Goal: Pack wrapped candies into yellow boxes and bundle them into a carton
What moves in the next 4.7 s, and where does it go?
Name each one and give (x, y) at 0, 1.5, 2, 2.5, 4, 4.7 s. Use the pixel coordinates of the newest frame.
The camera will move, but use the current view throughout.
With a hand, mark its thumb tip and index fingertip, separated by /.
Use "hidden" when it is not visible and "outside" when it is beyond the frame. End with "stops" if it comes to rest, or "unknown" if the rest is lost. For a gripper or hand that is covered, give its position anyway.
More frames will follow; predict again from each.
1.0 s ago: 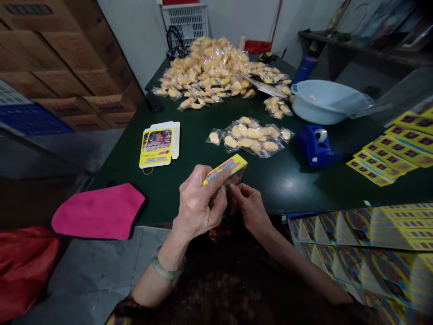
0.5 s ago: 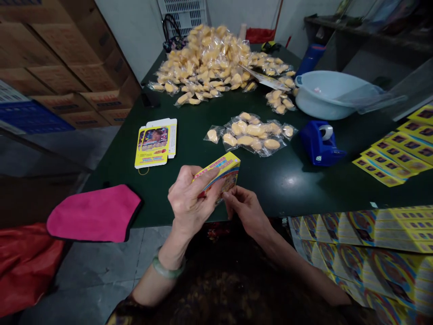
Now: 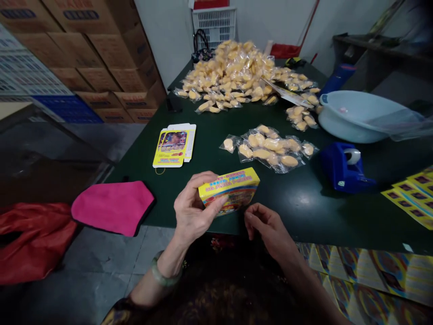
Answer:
yellow candy box: (231, 192) hidden outside hidden hidden hidden
yellow candy box: (174, 144) (174, 144) (174, 144) (172, 147) (210, 183) (248, 176)
left hand: (227, 198)/(217, 181) (243, 184)/(237, 178) unknown
right hand: (245, 212)/(248, 220) outside outside (292, 174)/(293, 170) (202, 222)/(213, 236) (237, 223)/(250, 233)

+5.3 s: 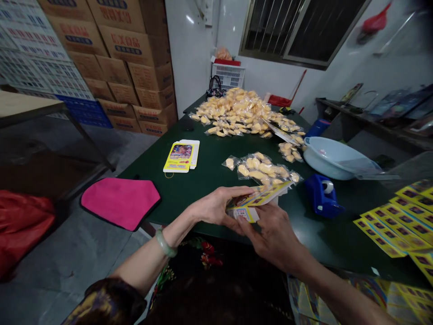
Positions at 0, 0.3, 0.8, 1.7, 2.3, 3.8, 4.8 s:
yellow candy box: (260, 199) (264, 191) (236, 183) (240, 188) stops
left hand: (245, 231)/(260, 194) (248, 216)/(261, 193) (230, 190)/(232, 177) (234, 177)/(233, 177) (239, 174)/(235, 172) (240, 193)/(239, 186) (242, 191)/(240, 184)
right hand: (242, 214)/(239, 216) (243, 206)/(238, 205) (266, 187)/(270, 176) (264, 181)/(266, 175) (266, 183)/(259, 178) (257, 203)/(256, 194) (334, 192)/(333, 196)

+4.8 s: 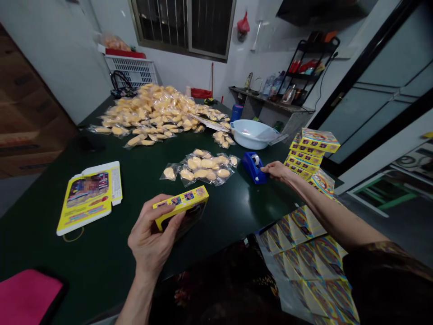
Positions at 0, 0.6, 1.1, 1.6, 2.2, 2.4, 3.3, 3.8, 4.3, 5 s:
yellow candy box: (183, 210) (182, 211) (183, 212) (184, 210) (183, 210) (183, 213) (190, 211) (171, 215) (182, 239) (177, 217)
piece of clear tape: hidden (264, 179) (265, 187) (223, 206) (188, 209) (189, 210) hidden hidden hidden hidden
left hand: (183, 214)/(175, 209) (182, 213)/(174, 207) (181, 212)/(173, 208) (183, 212)/(175, 208) (185, 215)/(176, 212) (185, 219)/(178, 217) (188, 220)/(197, 200) (155, 200)/(150, 187) (153, 209)/(150, 207) (183, 241)/(161, 200)
right hand: (261, 164)/(262, 167) (268, 175)/(266, 177) (265, 182)/(265, 185) (222, 213)/(220, 221) (188, 211)/(187, 223) (187, 209)/(189, 226) (192, 212)/(199, 226) (207, 234)/(206, 214) (209, 249)/(195, 235) (222, 197)/(204, 200)

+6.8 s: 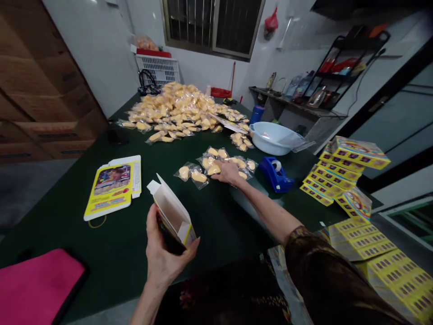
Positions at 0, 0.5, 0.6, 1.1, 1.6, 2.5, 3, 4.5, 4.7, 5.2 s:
yellow candy box: (173, 217) (197, 204) (206, 206) (213, 213) (209, 216) (165, 233) (147, 221) (182, 210) (186, 210) (186, 215)
handful of wrapped yellow candies: (216, 169) (254, 150) (247, 164) (255, 178) (228, 192) (175, 202) (147, 207) hidden hidden hidden
handful of wrapped yellow candies: hidden hidden hidden hidden hidden hidden (200, 178) (203, 143) (194, 159) (197, 189)
left hand: (195, 238)/(152, 206) (201, 226)/(177, 193) (205, 227)/(187, 194) (212, 232)/(201, 199) (212, 235)/(198, 202) (180, 244)/(146, 219) (167, 236)/(124, 215) (191, 225)/(166, 196) (198, 224)/(171, 196) (194, 232)/(173, 203)
right hand: (212, 179)/(213, 165) (246, 150)/(245, 144) (241, 166)/(241, 155) (247, 182)/(253, 173) (226, 187)/(234, 188) (162, 218)/(141, 215) (190, 176)/(193, 174) (218, 141)/(214, 133) (205, 159)/(200, 156) (210, 184)/(206, 183)

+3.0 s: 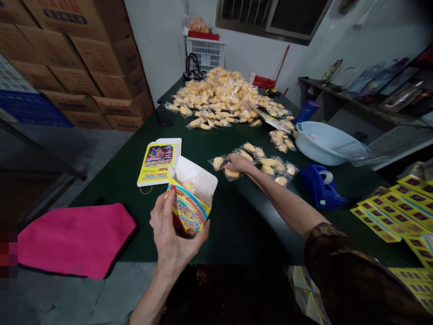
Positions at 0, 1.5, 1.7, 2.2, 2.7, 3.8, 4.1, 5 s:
yellow candy box: (191, 200) (220, 199) (224, 200) (224, 204) (224, 216) (222, 221) (222, 221) (226, 226)
handful of wrapped yellow candies: (232, 170) (259, 136) (245, 151) (240, 182) hidden (224, 209) (224, 212) hidden
left hand: (204, 218)/(176, 190) (225, 214)/(208, 182) (232, 215)/(213, 183) (228, 222)/(215, 190) (230, 231)/(219, 203) (206, 212)/(193, 195) (195, 206)/(202, 206) (205, 228)/(215, 223)
right hand: (223, 166)/(226, 164) (277, 136)/(274, 127) (257, 153)/(250, 149) (256, 181)/(251, 178) (228, 197)/(234, 208) (233, 222)/(246, 202) (245, 216)/(240, 211) (255, 223)/(234, 208)

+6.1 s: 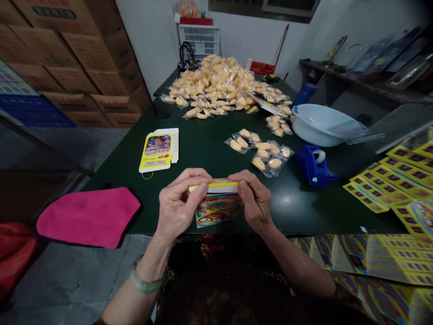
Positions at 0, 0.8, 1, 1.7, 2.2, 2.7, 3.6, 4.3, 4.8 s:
yellow candy box: (218, 200) (225, 206) (228, 207) (235, 204) (247, 202) (244, 199) (247, 204) (240, 213) (232, 212)
left hand: (207, 187)/(215, 185) (211, 205)/(228, 195) (212, 211)/(230, 201) (236, 200)/(242, 190) (232, 213)/(252, 196) (236, 206)/(251, 192) (237, 216)/(249, 202) (235, 208)/(240, 209) (244, 226)/(247, 198)
right hand: (241, 183)/(228, 182) (246, 193)/(234, 188) (250, 200)/(237, 196) (250, 199)/(237, 193) (240, 210)/(251, 176) (249, 207)/(251, 186) (250, 212)/(248, 198) (246, 198)/(244, 207) (248, 211)/(244, 200)

